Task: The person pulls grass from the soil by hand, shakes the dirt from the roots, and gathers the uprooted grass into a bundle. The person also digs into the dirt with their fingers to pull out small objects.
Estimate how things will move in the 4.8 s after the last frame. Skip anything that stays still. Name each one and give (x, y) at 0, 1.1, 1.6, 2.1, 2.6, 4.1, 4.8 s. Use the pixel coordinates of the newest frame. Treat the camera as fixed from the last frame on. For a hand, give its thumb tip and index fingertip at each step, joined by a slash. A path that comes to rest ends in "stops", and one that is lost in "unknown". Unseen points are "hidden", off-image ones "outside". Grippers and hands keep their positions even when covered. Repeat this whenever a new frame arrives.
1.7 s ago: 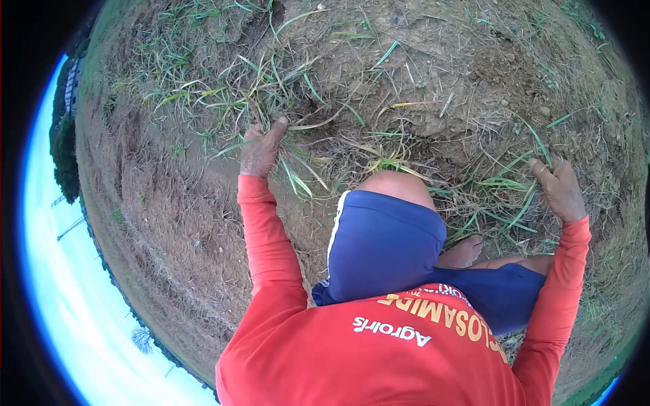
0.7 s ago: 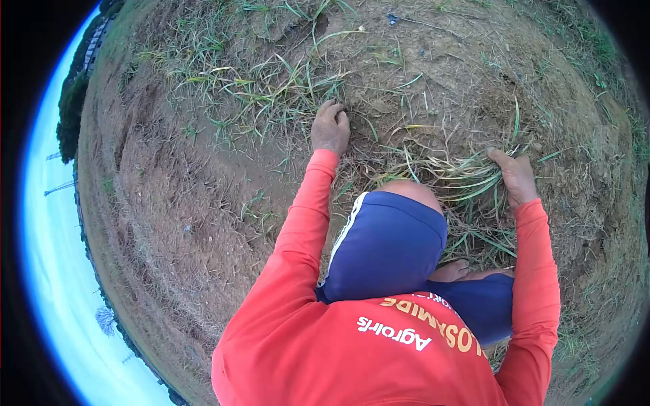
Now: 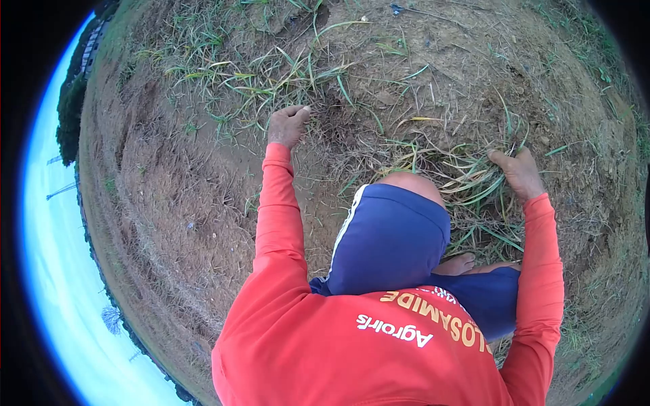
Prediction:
bundle of uprooted grass: (490, 170) (488, 177) (485, 169) (480, 174) stops
grass clump with roots: (297, 83) (302, 87) (283, 94) (304, 83) (308, 75) (276, 83) (269, 85)
left hand: (307, 110)/(306, 110) (311, 97)/(305, 97) (282, 93)/(276, 96) (341, 80)/(331, 67) (324, 71)/(319, 73) (281, 86)/(275, 88) (278, 84)/(269, 89)
right hand: (494, 152)/(498, 151) (491, 161)/(494, 156) (486, 153)/(493, 146) (480, 159)/(492, 151) (484, 160)/(493, 154) (476, 157)/(490, 154) (480, 155)/(486, 153)

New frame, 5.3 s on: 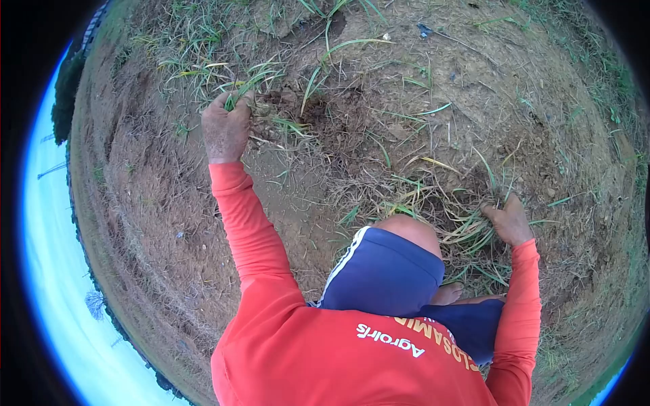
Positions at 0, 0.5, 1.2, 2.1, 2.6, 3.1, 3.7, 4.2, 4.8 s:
bundle of uprooted grass: (481, 223) (481, 227) (558, 232) (552, 249) (552, 250) (558, 241) (564, 240) (573, 212) (597, 222)
grass clump with roots: (240, 95) (271, 87) (336, 15) hidden hidden hidden hidden hidden hidden
small grass tuft: (420, 79) (420, 79) (420, 79) (427, 84) (425, 79) (393, 71) (437, 16) (584, 182) hidden
left hand: (250, 93)/(247, 96) (291, 80)/(285, 79) outside/(362, 0) (431, 93)/(414, 80) (431, 91)/(406, 85) (403, 68)/(407, 61) (472, 36)/(438, 30) (600, 182)/(592, 192) (601, 217)/(594, 208)
right hand: (485, 203)/(496, 203) (489, 201)/(494, 194) (574, 225)/(571, 217) (562, 246)/(563, 234) (560, 244)/(562, 235) (559, 245)/(558, 233) (568, 240)/(568, 226) (579, 219)/(593, 190) (595, 226)/(601, 214)

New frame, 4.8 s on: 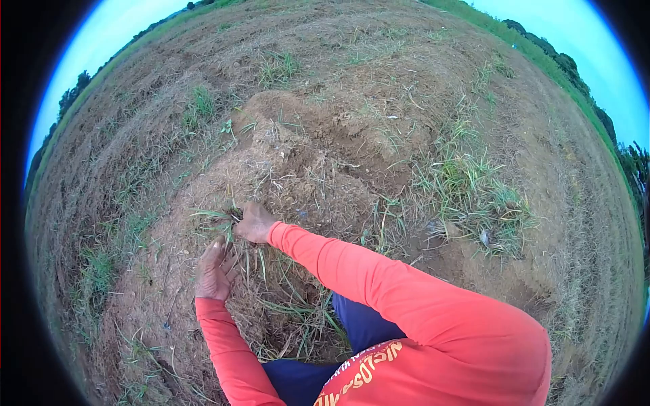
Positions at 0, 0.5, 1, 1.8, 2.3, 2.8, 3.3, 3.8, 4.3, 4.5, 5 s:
bundle of uprooted grass: (238, 223) (258, 197) (253, 211) (254, 209) (256, 200) (259, 195) (263, 189) (429, 129) (458, 174) stops
small leafy weed: hidden hidden hidden hidden hidden hidden hidden (365, 236) (365, 236) (365, 236) (379, 230)
left hand: (214, 246)/(221, 241) (222, 242)/(217, 230) (237, 242)/(237, 233) (219, 242)/(220, 239) (213, 242)/(214, 242) (204, 247)/(206, 246) (208, 248)/(207, 243) (223, 240)/(224, 239) (210, 247)/(211, 246) (200, 255)/(201, 254) (199, 262)/(201, 261)
right hand: (239, 228)/(234, 218) (250, 210)/(254, 202) (246, 232)/(247, 222) (251, 223)/(250, 213) (256, 212)/(260, 207) (256, 208)/(262, 203) (260, 197)/(262, 190) (398, 112)/(404, 99) (484, 175)/(492, 166) (408, 218)/(407, 213) (378, 231)/(377, 232)

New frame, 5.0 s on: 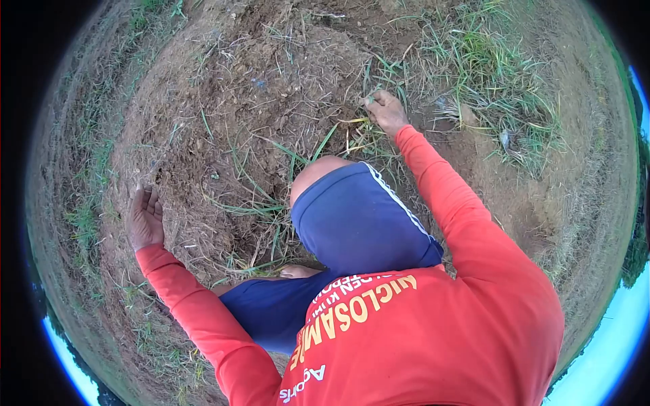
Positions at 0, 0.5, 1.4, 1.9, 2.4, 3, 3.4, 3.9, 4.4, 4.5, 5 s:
small leafy weed: (370, 100) (378, 112) (377, 117) (407, 89) hidden hidden hidden hidden hidden hidden hidden
thin grass sprig: hidden hidden hidden hidden outside outside outside outside outside outside (465, 59)
left hand: (138, 190)/(142, 186) (138, 187)/(141, 184) (138, 196)/(140, 194) (156, 173)/(158, 172) (190, 150)/(192, 145) (196, 145)/(167, 146) stops
right hand: (367, 102)/(367, 103) (369, 117)/(373, 117) (377, 121)/(383, 122) (382, 94)/(381, 93) (490, 90)/(484, 87) outside outside outside outside outside (459, 69)/(459, 70)

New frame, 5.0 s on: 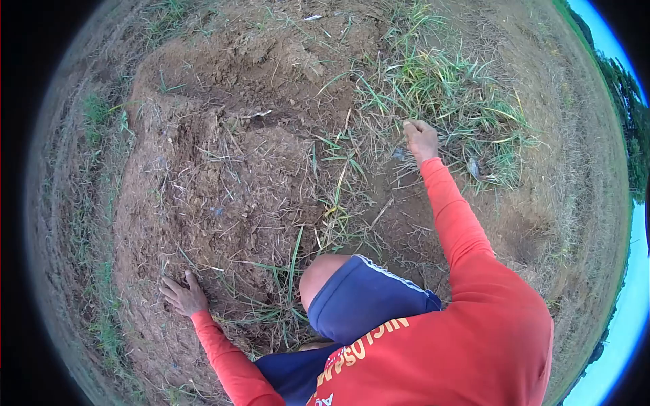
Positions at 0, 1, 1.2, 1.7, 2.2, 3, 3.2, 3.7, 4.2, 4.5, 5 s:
right hand: (405, 120)/(406, 119) (314, 64)/(315, 60) (323, 59)/(324, 55) (340, 66)/(343, 63) (459, 128)/(461, 126) (313, 42)/(317, 38) (315, 41)/(323, 37) (323, 38)/(327, 32) (317, 41)/(321, 41) (322, 26)/(328, 27) (401, 40)/(399, 44)

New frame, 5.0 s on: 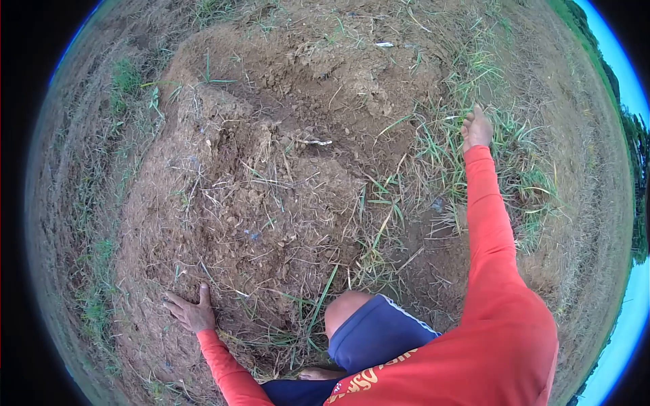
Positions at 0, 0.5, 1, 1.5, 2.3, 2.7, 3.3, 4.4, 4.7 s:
green grass blade: hidden hidden hidden (342, 38) (375, 48) (366, 94) outside outside outside
left hand: (202, 286)/(164, 293) (203, 289)/(164, 293) (205, 288)/(164, 291) (205, 288)/(164, 292) (205, 287)/(164, 292) (204, 288)/(164, 296) outside outside outside
right hand: (470, 97)/(466, 99) (339, 49)/(331, 36) (347, 40)/(341, 37) (338, 42)/(341, 38) (366, 23)/(367, 25) (357, 81)/(349, 77) outside (238, 378)/(241, 374) (241, 376)/(245, 371)

